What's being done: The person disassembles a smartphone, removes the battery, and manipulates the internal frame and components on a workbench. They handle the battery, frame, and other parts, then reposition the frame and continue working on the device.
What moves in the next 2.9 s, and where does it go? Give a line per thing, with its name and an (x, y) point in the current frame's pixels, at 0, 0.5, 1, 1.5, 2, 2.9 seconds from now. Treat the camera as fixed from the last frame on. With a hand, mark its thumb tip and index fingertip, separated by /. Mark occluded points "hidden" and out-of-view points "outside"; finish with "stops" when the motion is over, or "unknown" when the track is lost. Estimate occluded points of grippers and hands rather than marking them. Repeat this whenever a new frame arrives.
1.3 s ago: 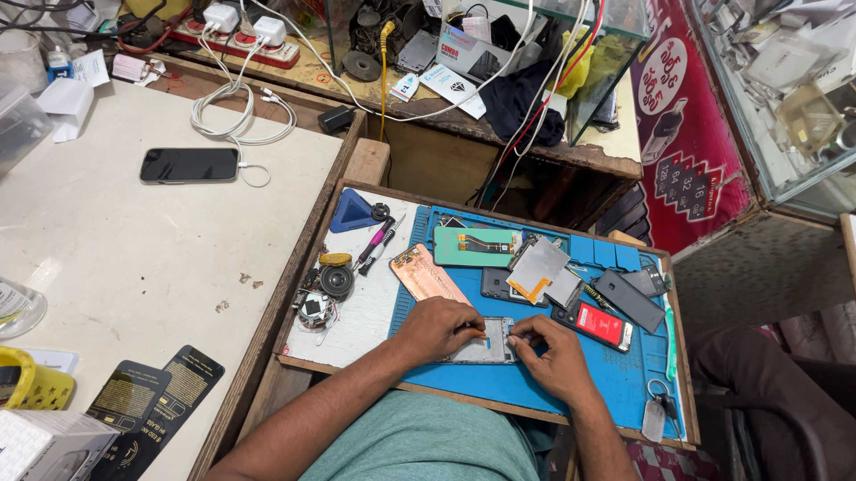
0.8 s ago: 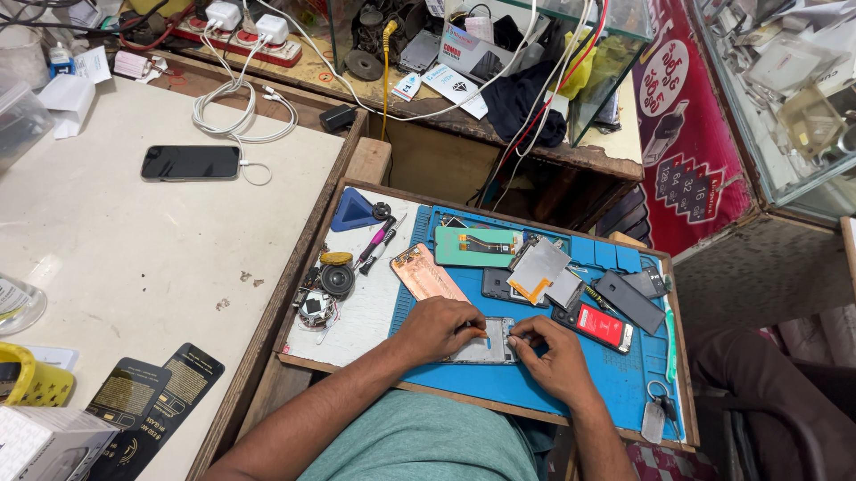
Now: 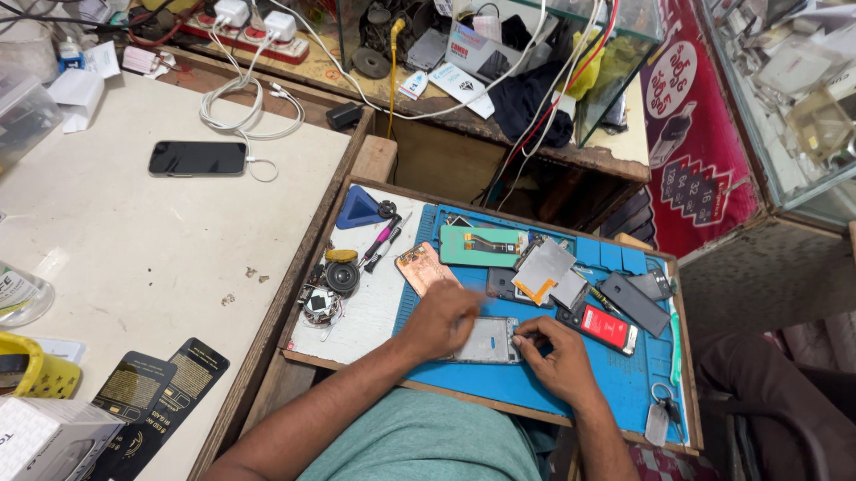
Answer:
left hand: (472, 316)/(490, 300) (488, 343)/(491, 311) (482, 352)/(485, 318) (482, 358)/(482, 320) (486, 367)/(489, 318) (485, 362)/(494, 314)
right hand: (517, 341)/(519, 332) (552, 319)/(553, 314) (530, 324)/(529, 316) (527, 320)/(526, 315) stops

